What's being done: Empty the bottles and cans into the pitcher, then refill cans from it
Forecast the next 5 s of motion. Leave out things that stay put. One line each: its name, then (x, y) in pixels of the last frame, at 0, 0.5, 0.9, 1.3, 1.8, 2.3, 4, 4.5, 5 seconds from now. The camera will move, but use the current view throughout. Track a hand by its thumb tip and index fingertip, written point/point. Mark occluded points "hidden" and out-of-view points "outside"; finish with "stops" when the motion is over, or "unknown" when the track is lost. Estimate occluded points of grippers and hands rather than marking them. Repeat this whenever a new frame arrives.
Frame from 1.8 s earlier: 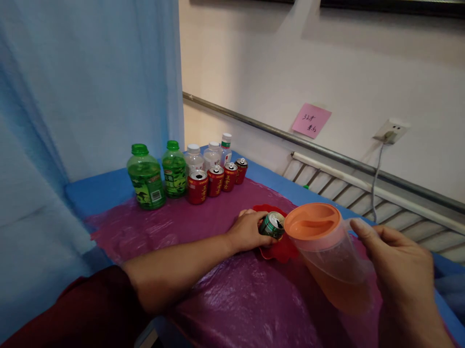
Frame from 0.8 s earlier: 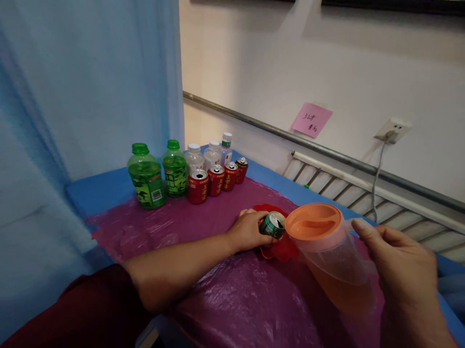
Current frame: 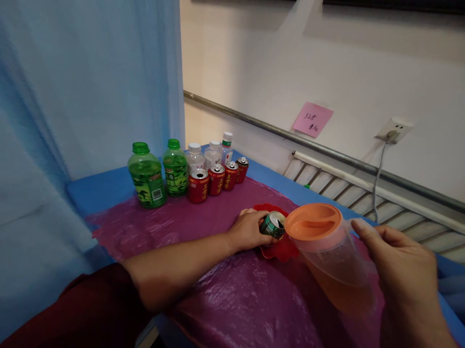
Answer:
clear pitcher with orange lid: (332, 256) (332, 256) (332, 256) (331, 256) (327, 254) (326, 238) (347, 244) stops
green drink can: (273, 225) (273, 225) (273, 225) (273, 225) (272, 224) (272, 223) (276, 220) (281, 224) (285, 226)
left hand: (278, 244)/(274, 217) (278, 244)/(274, 217) (278, 244)/(274, 217) (278, 244)/(274, 217) (278, 242)/(274, 216) (274, 241)/(271, 213) (271, 236)/(272, 210) (270, 236)/(274, 207) (270, 239)/(278, 208)
right hand: (350, 222)/(363, 242) (350, 220)/(363, 243) (350, 221)/(362, 243) (350, 221)/(362, 244) (350, 220)/(362, 242) (370, 216)/(372, 238) unknown

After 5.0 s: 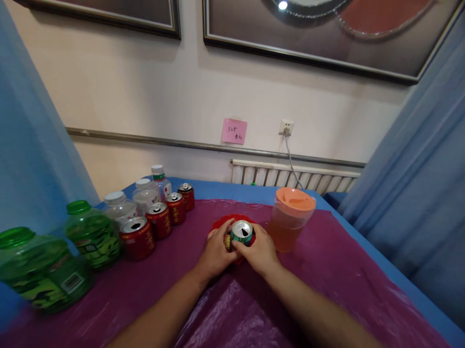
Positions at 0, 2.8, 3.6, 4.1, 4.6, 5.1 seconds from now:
green drink can: (241, 235) (328, 212) stops
red drink can: (137, 239) (137, 239) (226, 220) (238, 231) (232, 229) (232, 228)
left hand: (239, 252)/(236, 221) (230, 235)/(229, 228) unknown
right hand: (235, 242)/(242, 227) (125, 258)/(134, 229) (215, 224)/(220, 204) (236, 232)/(242, 212) (319, 212)/(325, 206) (312, 200)/(305, 206)

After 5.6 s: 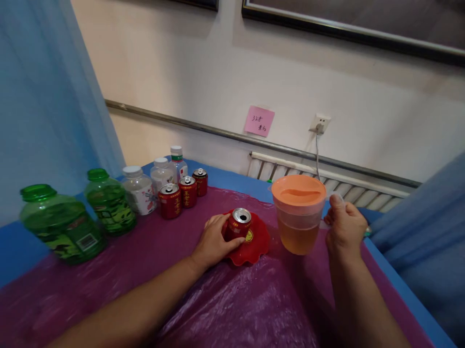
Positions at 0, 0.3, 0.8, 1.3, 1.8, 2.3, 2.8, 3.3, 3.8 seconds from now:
clear pitcher with orange lid: (299, 215) (295, 226) (298, 235) (297, 240) (297, 242) stops
red drink can: (238, 225) (239, 227) (244, 231) (245, 234) stops
left hand: (243, 239)/(236, 216) (243, 242)/(237, 217) (245, 249)/(240, 223) (248, 252)/(242, 226) (249, 253)/(244, 225) stops
right hand: (333, 196)/(337, 215) (323, 197)/(328, 213) (318, 203)/(326, 218) (311, 207)/(319, 219) (309, 207)/(318, 222) stops

